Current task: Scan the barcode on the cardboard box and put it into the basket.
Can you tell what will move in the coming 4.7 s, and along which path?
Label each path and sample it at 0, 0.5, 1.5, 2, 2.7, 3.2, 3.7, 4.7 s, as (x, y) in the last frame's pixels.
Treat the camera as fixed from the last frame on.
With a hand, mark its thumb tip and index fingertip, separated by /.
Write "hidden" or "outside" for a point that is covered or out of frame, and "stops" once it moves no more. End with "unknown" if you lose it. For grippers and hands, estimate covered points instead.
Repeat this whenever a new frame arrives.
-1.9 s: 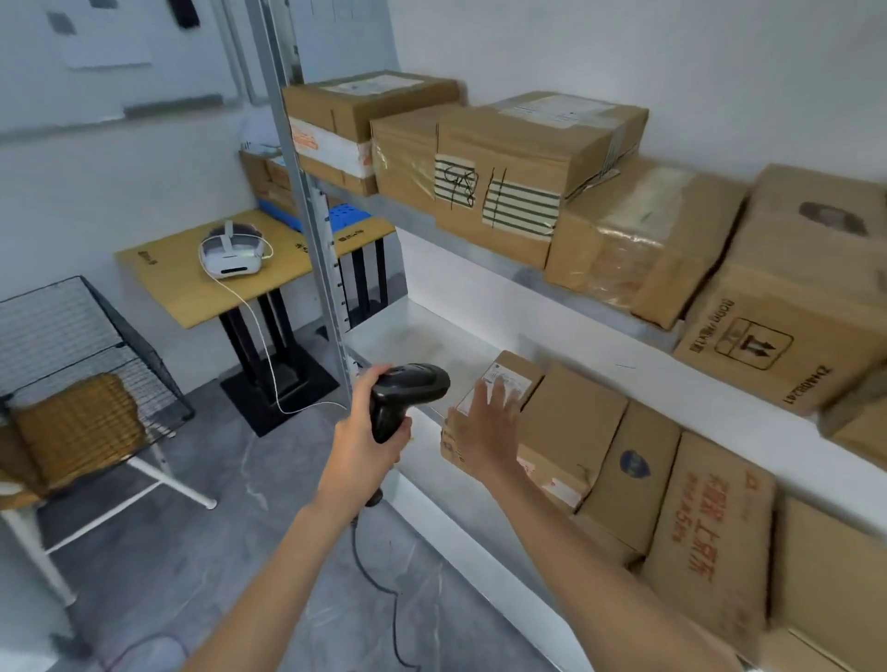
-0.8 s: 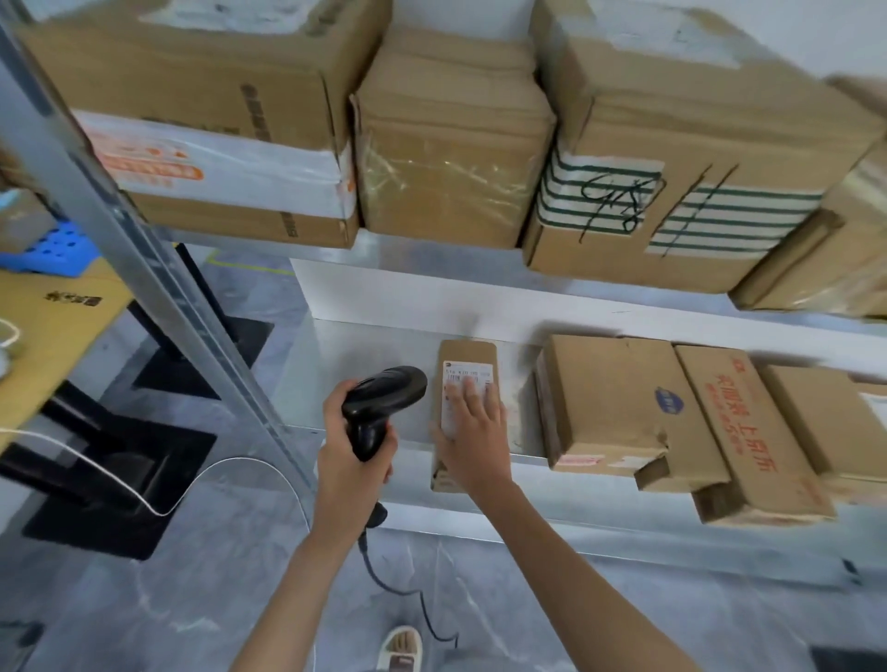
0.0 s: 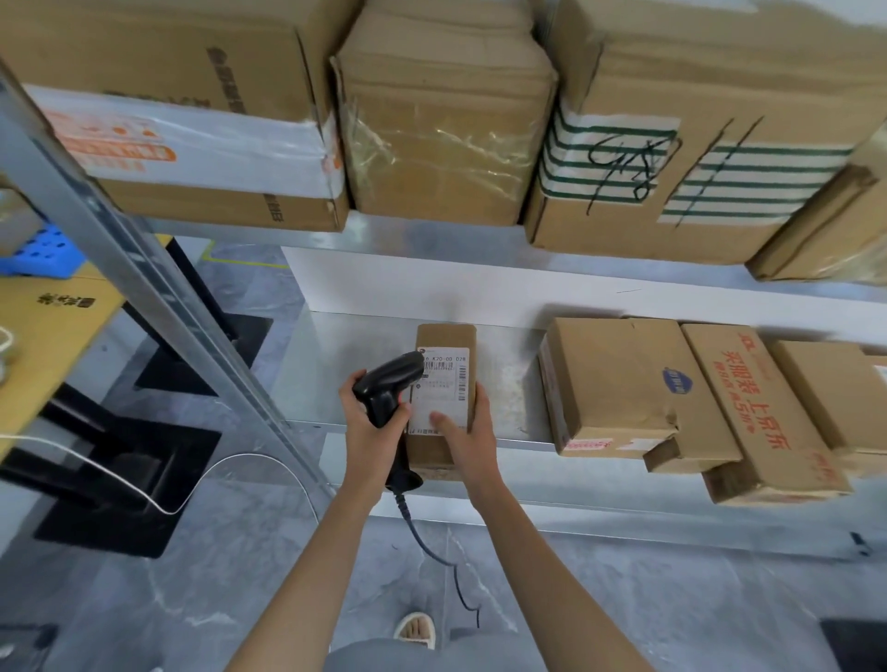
black barcode scanner: (384, 384) (360, 409) (348, 381) (358, 386) (352, 397) (353, 381) (602, 390) outside
narrow cardboard box with white label: (443, 395) (435, 401) (481, 368) (483, 373) (484, 382) (497, 399) (696, 458) outside
left hand: (404, 404)/(367, 373) (384, 421)/(344, 398) (364, 413)/(329, 359) (374, 421)/(342, 363) (369, 432)/(333, 374) (367, 416)/(336, 359) (600, 422)/(614, 365) outside
right hand: (436, 416)/(463, 384) (410, 419)/(442, 369) (458, 411)/(507, 353) (459, 421)/(510, 360) (460, 433)/(511, 371) (478, 445)/(535, 385) (735, 531)/(810, 485) outside

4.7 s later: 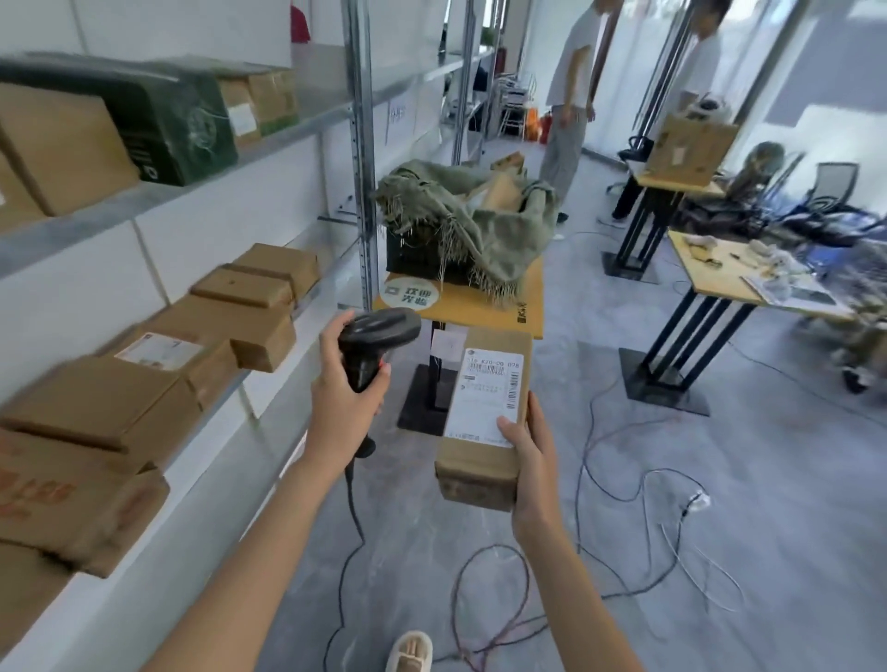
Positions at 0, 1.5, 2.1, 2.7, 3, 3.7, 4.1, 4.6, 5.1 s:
black barcode scanner: (371, 338) (420, 170) (409, 139) (398, 131) (372, 159) (275, 299) (127, 573) outside outside
narrow cardboard box with white label: (485, 413) (491, 179) (436, 186) (436, 186) (436, 186) hidden hidden hidden hidden
left hand: (383, 364)/(360, 314) (425, 186)/(417, 151) (415, 153)/(406, 124) (401, 149)/(397, 113) (378, 178)/(369, 139) (288, 324)/(257, 267) (163, 583)/(74, 561) outside outside
right hand: (495, 421)/(517, 390) (499, 163)/(506, 159) (449, 168)/(459, 176) (417, 146)/(413, 143) (373, 169)/(362, 160) (258, 328)/(210, 305) (126, 531)/(57, 491) outside outside

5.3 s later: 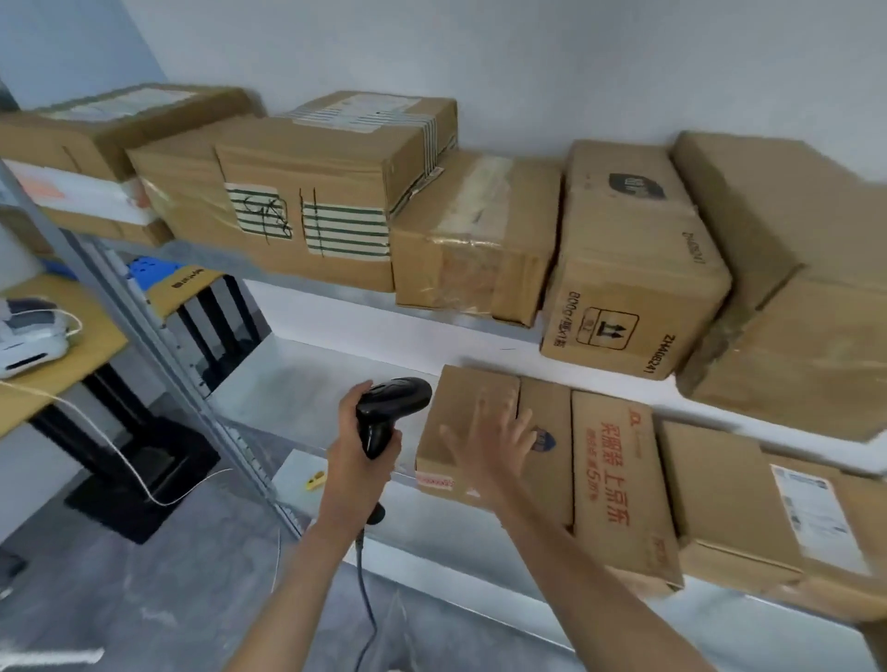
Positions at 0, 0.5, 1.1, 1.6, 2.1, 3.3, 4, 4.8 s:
black barcode scanner: (387, 407) (358, 393) (348, 383) (347, 383) (341, 384) (325, 374) (332, 397) (341, 407)
cardboard box with red-and-white tape: (466, 430) (462, 424) (432, 412) (456, 422) (456, 424) (432, 399) (435, 429) (444, 431)
left hand: (393, 434)/(377, 382) (365, 416)/(346, 373) (358, 407)/(336, 362) (356, 407)/(332, 364) (352, 409)/(329, 364) (341, 405)/(314, 350) (340, 423)/(319, 380) (349, 431)/(327, 391)
right hand: (444, 423)/(486, 389) (406, 424)/(473, 394) (438, 416)/(459, 392) (413, 408)/(461, 379) (415, 413)/(452, 381) (419, 414)/(469, 373) (408, 415)/(448, 383) (402, 448)/(430, 395)

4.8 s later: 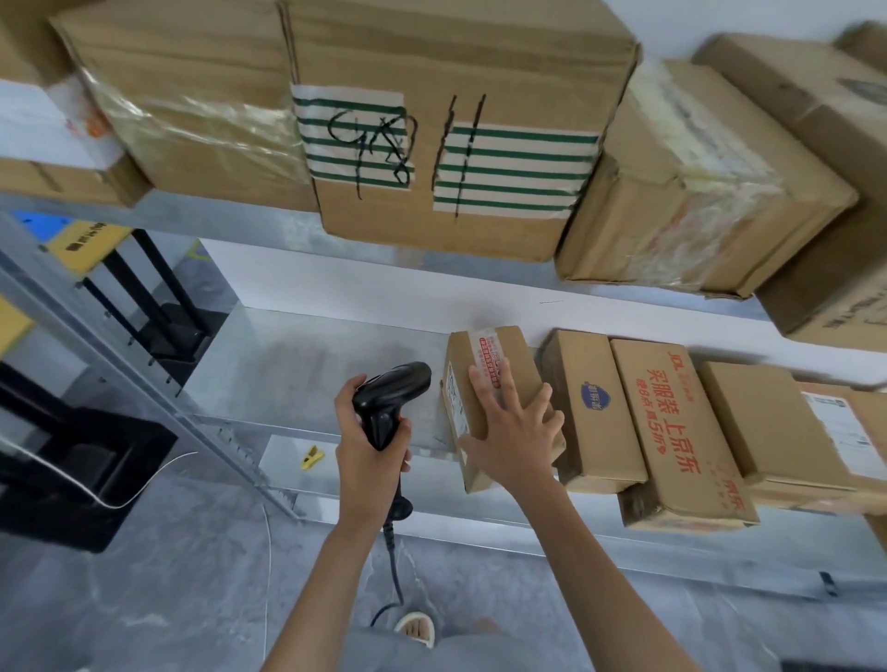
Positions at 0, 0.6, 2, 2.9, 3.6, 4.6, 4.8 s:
black barcode scanner: (387, 395) (380, 401) (371, 368) (389, 400) (385, 395) outside outside
cardboard box with red-and-white tape: (496, 402) (496, 387) (508, 357) (544, 363) (545, 368) outside outside
left hand: (400, 421)/(368, 378) (395, 428)/(362, 385) (384, 403)/(356, 344) (396, 439)/(379, 371) (389, 434)/(374, 365) outside outside
right hand: (456, 429)/(478, 365) (450, 422)/(484, 357) (488, 397)/(546, 336) (500, 396)/(566, 349) (500, 409)/(566, 358) outside outside

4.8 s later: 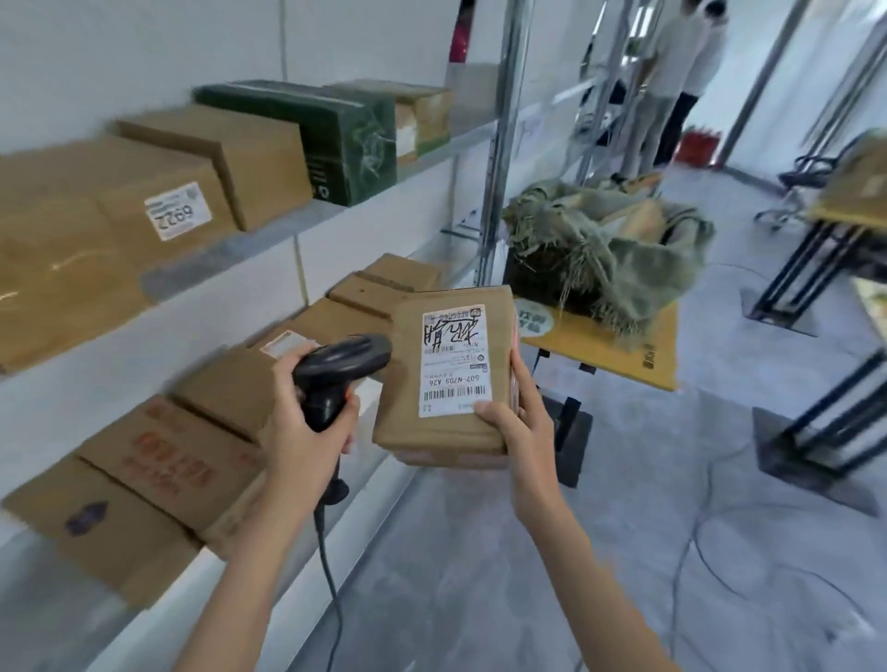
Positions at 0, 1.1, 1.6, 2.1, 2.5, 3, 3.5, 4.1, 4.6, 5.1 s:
black barcode scanner: (333, 371) (532, 203) (565, 171) (561, 181) (562, 186) (556, 195) (541, 193) (425, 226) (276, 381) (60, 559)
cardboard box with red-and-white tape: (449, 374) (597, 241) (629, 162) (599, 198) (601, 213) (605, 219) (611, 213) hidden hidden hidden
left hand: (353, 400)/(321, 349) (535, 222)/(530, 184) (570, 188)/(564, 154) (564, 199)/(561, 165) (566, 204)/(562, 171) (561, 211)/(552, 183) (544, 211)/(541, 177) (433, 246)/(421, 203) (301, 399)/(250, 363) (111, 563)/(15, 562)
right hand: (475, 406)/(507, 345) (611, 249)/(637, 231) (635, 168)/(655, 152) (591, 207)/(606, 193) (588, 216)/(603, 209) (587, 222)/(594, 208) (583, 213)/(593, 200) (418, 235)/(409, 213) (276, 373)/(246, 346) (89, 544)/(68, 506)

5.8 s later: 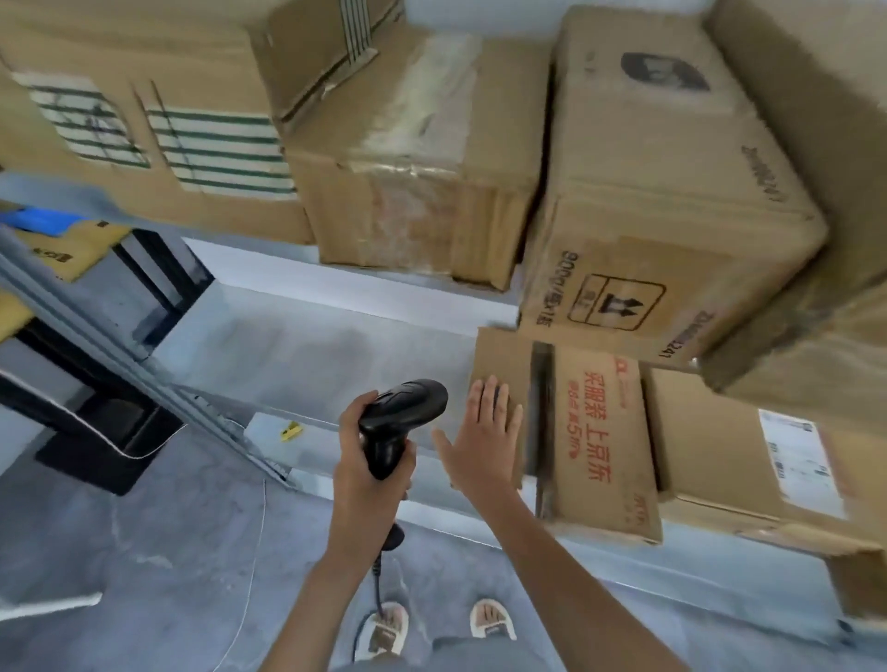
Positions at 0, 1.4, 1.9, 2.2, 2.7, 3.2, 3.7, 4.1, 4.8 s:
black barcode scanner: (395, 416) (305, 407) (307, 392) (323, 408) (337, 413) (335, 412) (335, 411) (328, 411) (307, 357)
slim cardboard box with blue round logo: (502, 399) (473, 416) (435, 419) (439, 419) (462, 411) (460, 409) (456, 408) (450, 409) (446, 394)
left hand: (406, 443)/(385, 396) (322, 435)/(287, 385) (324, 421)/(288, 372) (335, 437)/(310, 383) (341, 446)/(326, 385) (342, 444)/(323, 384) (336, 445)/(324, 383) (329, 443)/(315, 383) (297, 380)/(301, 328)
right hand: (436, 421)/(482, 378) (440, 416)/(471, 387) (427, 440)/(468, 400) (426, 445)/(464, 406) (441, 440)/(487, 399) (439, 434)/(485, 398) (433, 435)/(482, 396) (429, 432)/(479, 397) (459, 385)/(460, 346)

